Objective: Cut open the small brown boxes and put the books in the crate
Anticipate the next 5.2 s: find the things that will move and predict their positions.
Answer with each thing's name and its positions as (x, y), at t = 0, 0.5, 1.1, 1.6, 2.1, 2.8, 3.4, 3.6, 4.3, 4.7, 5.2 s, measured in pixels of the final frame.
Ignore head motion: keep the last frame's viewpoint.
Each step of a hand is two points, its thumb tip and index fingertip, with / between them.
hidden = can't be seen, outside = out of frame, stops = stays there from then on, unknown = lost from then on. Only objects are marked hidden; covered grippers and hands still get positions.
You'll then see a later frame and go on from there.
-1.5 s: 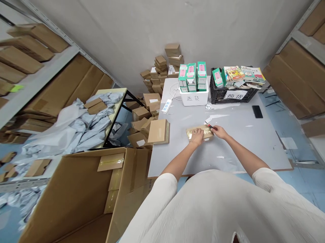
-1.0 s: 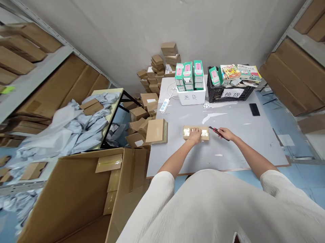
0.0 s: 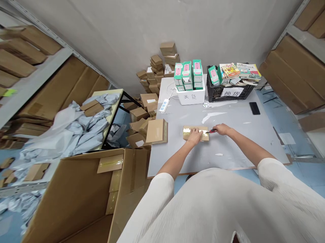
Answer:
red and black utility knife: (212, 131) (214, 134) (216, 137) (215, 135) (214, 133) (219, 133) (216, 136) (216, 136) (216, 135) (226, 130) (225, 129)
left hand: (200, 140)/(202, 134) (200, 141)/(202, 134) (200, 141)/(202, 135) (205, 142)/(206, 135) (204, 141)/(206, 134) (202, 132)/(203, 130) (202, 133)/(205, 129) (202, 133)/(206, 128) (202, 133)/(206, 127) (202, 133)/(205, 127) (199, 137)/(200, 132)
right hand: (214, 132)/(214, 132) (216, 136)/(216, 137) (215, 139)/(214, 139) (216, 138)/(215, 138) (216, 135)/(214, 136) (220, 135)/(219, 135) (217, 139)/(214, 135) (217, 139)/(214, 135) (218, 137)/(215, 133) (227, 134)/(226, 131) (223, 134)/(225, 133)

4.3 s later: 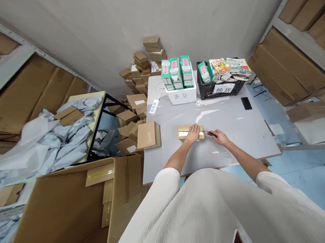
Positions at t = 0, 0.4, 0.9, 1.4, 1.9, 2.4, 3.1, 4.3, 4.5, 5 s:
red and black utility knife: (211, 134) (221, 128) (219, 127) (222, 126) (217, 131) stops
left hand: (196, 133)/(200, 126) (196, 132)/(199, 126) (194, 138)/(194, 132) (189, 138)/(190, 131) (185, 138)/(178, 130) (185, 139)/(183, 133) (185, 145)/(185, 141) (187, 145)/(184, 129) stops
right hand: (213, 136)/(210, 131) (221, 132)/(221, 128) (218, 131)/(220, 130) (211, 129)/(211, 125) (202, 132)/(199, 127) (202, 122)/(204, 119) (200, 129)/(200, 130) (204, 130)/(201, 123) (210, 131)/(208, 124) (203, 138)/(202, 134)

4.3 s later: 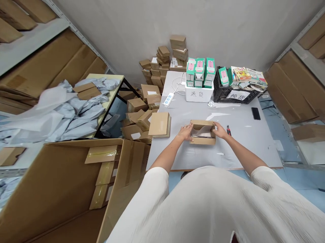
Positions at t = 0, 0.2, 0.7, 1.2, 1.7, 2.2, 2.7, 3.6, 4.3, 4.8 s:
black book: (203, 136) (203, 136) (203, 136) (202, 137) (202, 135) (204, 130) (203, 116) (205, 122) (203, 120) (205, 118)
left hand: (195, 141)/(194, 125) (195, 141)/(194, 126) (195, 142)/(194, 126) (195, 142)/(194, 125) (195, 142)/(193, 125) (193, 141)/(193, 123) (202, 119)/(201, 119) (196, 122)/(196, 121) (197, 115)/(195, 114) (193, 115)/(189, 113)
right hand: (214, 130)/(212, 122) (220, 132)/(218, 125) (212, 137)/(211, 134) (212, 137)/(212, 134) (211, 135)/(210, 135) (214, 130)/(211, 129) (210, 122)/(207, 120) (207, 123)/(208, 125) (206, 122)/(204, 117) (207, 119)/(209, 118)

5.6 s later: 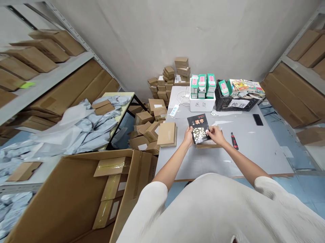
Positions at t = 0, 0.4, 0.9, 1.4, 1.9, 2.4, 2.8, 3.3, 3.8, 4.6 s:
small brown taped box: (208, 144) (208, 144) (208, 144) (208, 144) (208, 144) (208, 144) (208, 144) (208, 144) (204, 137) (207, 139)
black book: (199, 128) (199, 128) (213, 122) (234, 105) (242, 87) (238, 83) stops
left hand: (193, 124)/(194, 126) (194, 124)/(195, 125) (210, 131)/(208, 127) (231, 115)/(225, 111) (237, 95)/(231, 94) (234, 90)/(228, 88) (231, 93)/(227, 91) (219, 110)/(217, 110) (191, 129)/(191, 126) (200, 143)/(197, 139)
right hand: (207, 131)/(210, 132) (207, 133)/(213, 133) (221, 128)/(224, 127) (240, 115)/(237, 112) (247, 95)/(244, 94) (243, 88)/(241, 90) (245, 92)/(243, 95) (239, 111)/(237, 112) (223, 131)/(223, 131) (217, 141)/(216, 138)

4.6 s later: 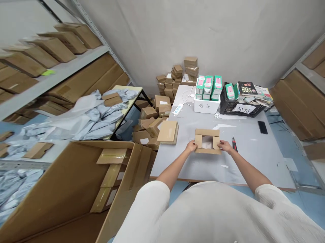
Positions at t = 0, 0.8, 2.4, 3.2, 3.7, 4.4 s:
small brown taped box: (207, 142) (187, 124) (157, 128) stops
small brown taped box: (168, 132) (168, 132) (171, 133) (199, 138) (211, 139) (209, 141)
left hand: (200, 145)/(197, 141) (173, 131)/(172, 126) unknown
right hand: (217, 145)/(216, 142) (196, 127)/(197, 119) (173, 139)/(173, 136) (203, 143)/(202, 140) (218, 143)/(216, 140) (218, 137)/(216, 132)

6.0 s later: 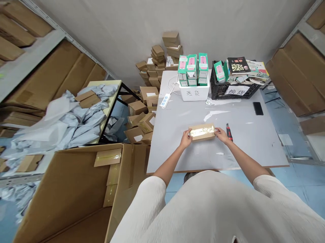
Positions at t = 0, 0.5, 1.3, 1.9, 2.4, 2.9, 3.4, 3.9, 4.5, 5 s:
red and black utility knife: (229, 132) (229, 132) (228, 131) (205, 128) (199, 131) (199, 131) (199, 130) (199, 131) (211, 131) (212, 131)
left hand: (191, 137)/(192, 129) (192, 134)/(192, 128) (192, 135)/(191, 129) (193, 133)/(193, 128) (193, 134)/(193, 128) (193, 134)/(194, 128) (193, 134)/(194, 128) (193, 134)/(194, 128) (193, 134)/(193, 128) (200, 137)/(202, 129)
right hand: (215, 132)/(214, 129) (221, 132)/(222, 129) (227, 135)/(229, 133) (207, 129)/(206, 128) (203, 132)/(202, 131) (203, 132)/(202, 131) (203, 131)/(202, 131) (203, 132)/(203, 132) (215, 132)/(214, 133) (216, 133)/(216, 134)

